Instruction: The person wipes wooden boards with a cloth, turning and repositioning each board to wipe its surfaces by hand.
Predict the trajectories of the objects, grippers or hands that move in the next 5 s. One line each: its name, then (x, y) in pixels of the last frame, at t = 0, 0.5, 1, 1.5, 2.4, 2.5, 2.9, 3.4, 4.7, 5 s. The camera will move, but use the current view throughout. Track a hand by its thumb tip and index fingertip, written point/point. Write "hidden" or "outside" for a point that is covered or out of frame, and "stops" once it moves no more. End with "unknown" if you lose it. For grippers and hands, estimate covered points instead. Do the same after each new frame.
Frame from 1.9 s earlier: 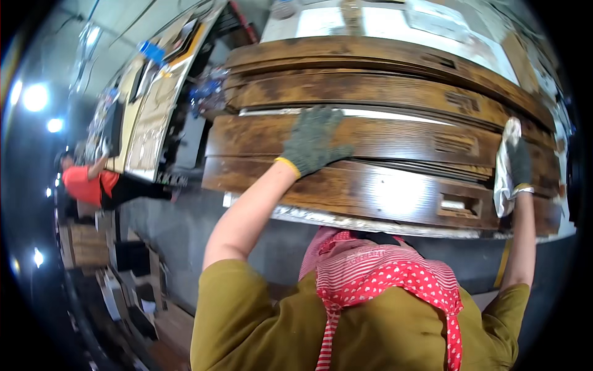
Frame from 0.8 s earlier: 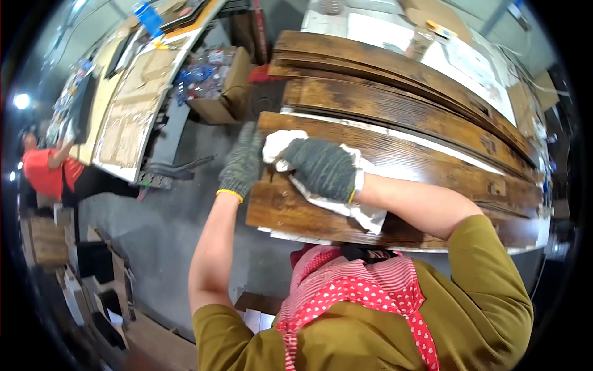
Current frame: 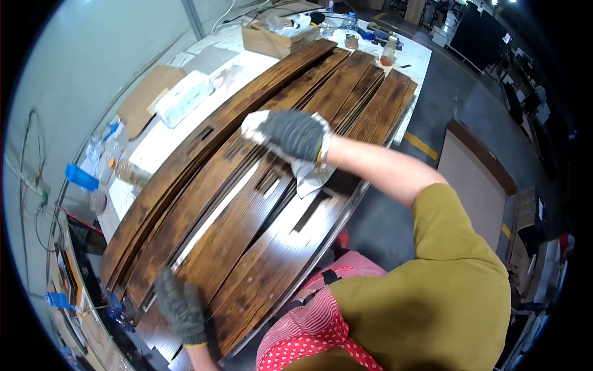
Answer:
white wiping cloth: (292, 153) (330, 95) (330, 96) (345, 73) (389, 46) (393, 40) (394, 57) (396, 81) (382, 45) (401, 71)
long brown slotted wooden board: (264, 190) (264, 190) (264, 190) (264, 190) (232, 149) (230, 157) (199, 170) (275, 142) (286, 97) (286, 97)
left hand: (191, 285)/(167, 270) (254, 200)/(236, 189) (269, 168)/(251, 153) (270, 164)/(255, 162) (256, 149)/(237, 140) (254, 150)/(234, 141) (257, 143)/(242, 137) (279, 129)/(262, 127) (284, 122)/(263, 108) (280, 86)/(263, 75)
right hand: (264, 143)/(256, 143) (316, 84)/(315, 90) (321, 79)/(319, 86) (338, 62)/(335, 61) (395, 42)/(371, 36) (403, 40)/(376, 31) (396, 55)/(381, 45) (384, 66)/(374, 61) (379, 40)/(372, 36) (404, 69)/(396, 64)

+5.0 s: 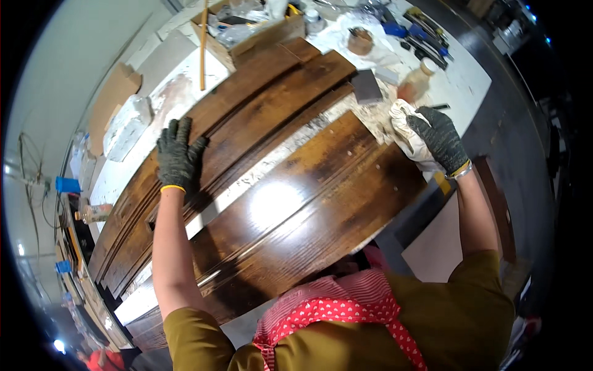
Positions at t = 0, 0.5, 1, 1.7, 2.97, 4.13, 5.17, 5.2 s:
white wiping cloth: (411, 134) (334, 135) (386, 126) (381, 130) (245, 201) (336, 133) (338, 114) (338, 114)
left hand: (202, 140)/(185, 120) (288, 216)/(262, 174) (291, 209)/(272, 168) (277, 222)/(252, 178) (189, 248)/(176, 234) (161, 265)/(153, 258) (305, 195)/(301, 168) (306, 195)/(302, 168)
right hand: (419, 131)/(408, 119) (322, 143)/(308, 142) (399, 104)/(384, 105) (384, 143)/(387, 125) (234, 229)/(232, 213) (323, 142)/(316, 129) (333, 122)/(333, 106) (331, 122)/(331, 105)

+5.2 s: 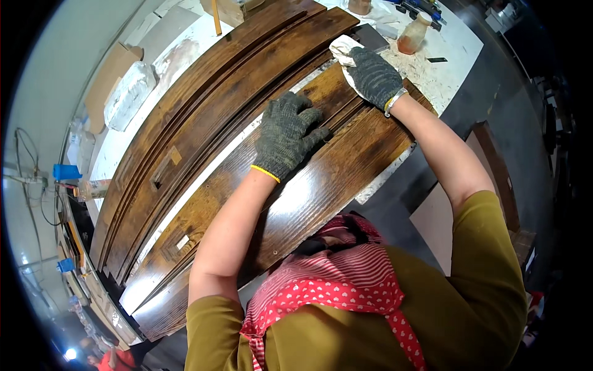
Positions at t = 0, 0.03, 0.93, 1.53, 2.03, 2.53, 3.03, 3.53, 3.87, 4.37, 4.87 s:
white wiping cloth: (349, 58) (349, 59) (315, 106) (317, 98) (312, 103) (316, 96) (262, 148) (239, 173) (264, 113) (232, 143) (161, 240)
left hand: (325, 134)/(317, 108) (326, 134)/(319, 108) (257, 141)/(240, 140) (258, 141)/(240, 139) (260, 139)/(245, 142) (260, 137)/(245, 139) (242, 148)/(237, 139) (187, 214)/(184, 198) (190, 200)/(190, 190) (137, 277)/(134, 269) (138, 271)/(136, 266)
right hand: (344, 65)/(343, 52) (343, 65)/(341, 51) (325, 114)/(311, 104) (328, 108)/(312, 96) (321, 116)/(309, 101) (329, 112)/(324, 98) (258, 166)/(247, 152) (241, 189)/(231, 175) (250, 145)/(243, 134) (224, 155)/(217, 138) (163, 245)/(156, 237)

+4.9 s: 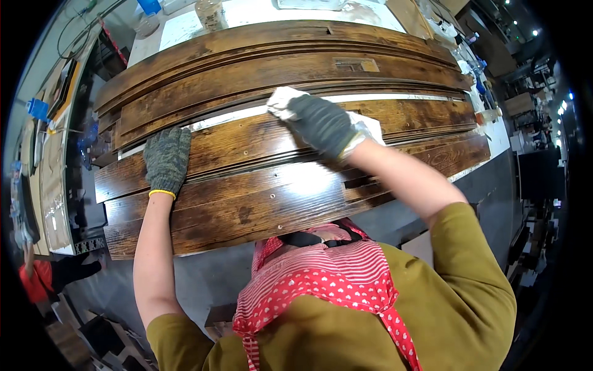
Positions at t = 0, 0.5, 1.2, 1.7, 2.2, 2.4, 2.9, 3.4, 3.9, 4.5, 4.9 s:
white wiping cloth: (306, 111) (316, 95) (281, 113) (308, 112) (232, 144) (270, 126) (140, 166) (114, 178) (171, 111) (106, 131) (112, 178)
long brown slotted wooden board: (320, 125) (320, 125) (320, 125) (320, 125) (320, 125) (320, 125) (320, 125) (320, 125) (320, 125) (318, 103) (336, 101)
left hand: (184, 137)/(176, 132) (181, 140)/(178, 131) (168, 150)/(168, 138) (174, 147)/(169, 142) (185, 143)/(183, 131) (123, 161)/(117, 148) (112, 172)/(115, 158) (115, 177)/(112, 162) (184, 168)/(173, 131) (204, 174)/(205, 119) (210, 165)/(210, 115)
right hand: (302, 117)/(300, 103) (309, 99)/(309, 86) (287, 112)/(273, 108) (285, 106)/(281, 105) (235, 158)/(229, 152) (280, 141)/(276, 127) (140, 187)/(133, 186) (103, 200)/(100, 192) (150, 97)/(153, 85) (92, 123)/(94, 115) (109, 180)/(112, 176)

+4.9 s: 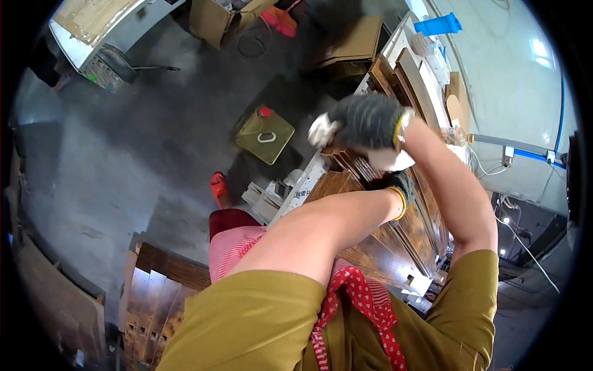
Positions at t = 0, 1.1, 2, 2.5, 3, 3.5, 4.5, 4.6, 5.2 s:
white wiping cloth: (352, 139) (425, 279) (419, 289) (423, 281) (428, 252) (426, 261) (390, 205) (392, 201) (365, 166)
long brown slotted wooden board: (408, 218) (390, 219) (393, 201) (391, 203) (385, 208) (385, 208) (381, 204) (388, 205) (393, 205)
left hand: (394, 223)/(410, 193) (402, 221)/(414, 207) (431, 234)/(426, 224) (411, 241)/(424, 222) (410, 242)/(424, 230) (413, 248)/(425, 231) (325, 110)/(318, 80) (338, 119)/(330, 90) (343, 116)/(352, 102)
right hand: (345, 134)/(342, 127) (448, 277)/(448, 275) (427, 289)/(427, 287) (435, 277)/(435, 275) (438, 246)/(435, 242) (436, 251)/(434, 245) (383, 204)/(383, 194) (389, 202)/(388, 191) (369, 167)/(364, 152)

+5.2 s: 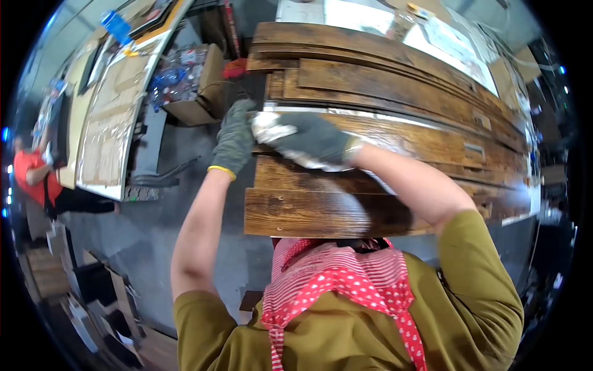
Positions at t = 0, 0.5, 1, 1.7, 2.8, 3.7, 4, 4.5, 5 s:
white wiping cloth: (287, 137) (254, 116) (320, 87) (514, 166) (520, 170) (519, 187) (516, 183) (523, 156) (509, 146)
long brown slotted wooden board: (417, 141) (393, 138) (416, 149) (428, 142) (470, 151) (456, 120) (446, 118) (465, 124) (470, 125)
left hand: (256, 115)/(255, 100) (392, 156)/(385, 122) (383, 154)/(373, 122) (346, 130)/(346, 107) (453, 148)/(451, 135) (472, 122)/(478, 118) (482, 120)/(472, 117) (488, 126)/(473, 124) (477, 145)/(478, 121)
right hand: (285, 136)/(281, 127) (251, 120)/(232, 119) (307, 73)/(302, 62) (521, 158)/(525, 154) (519, 161)/(517, 159) (526, 178)/(523, 178) (523, 170)/(520, 169) (520, 159)/(524, 153) (504, 158)/(508, 142)

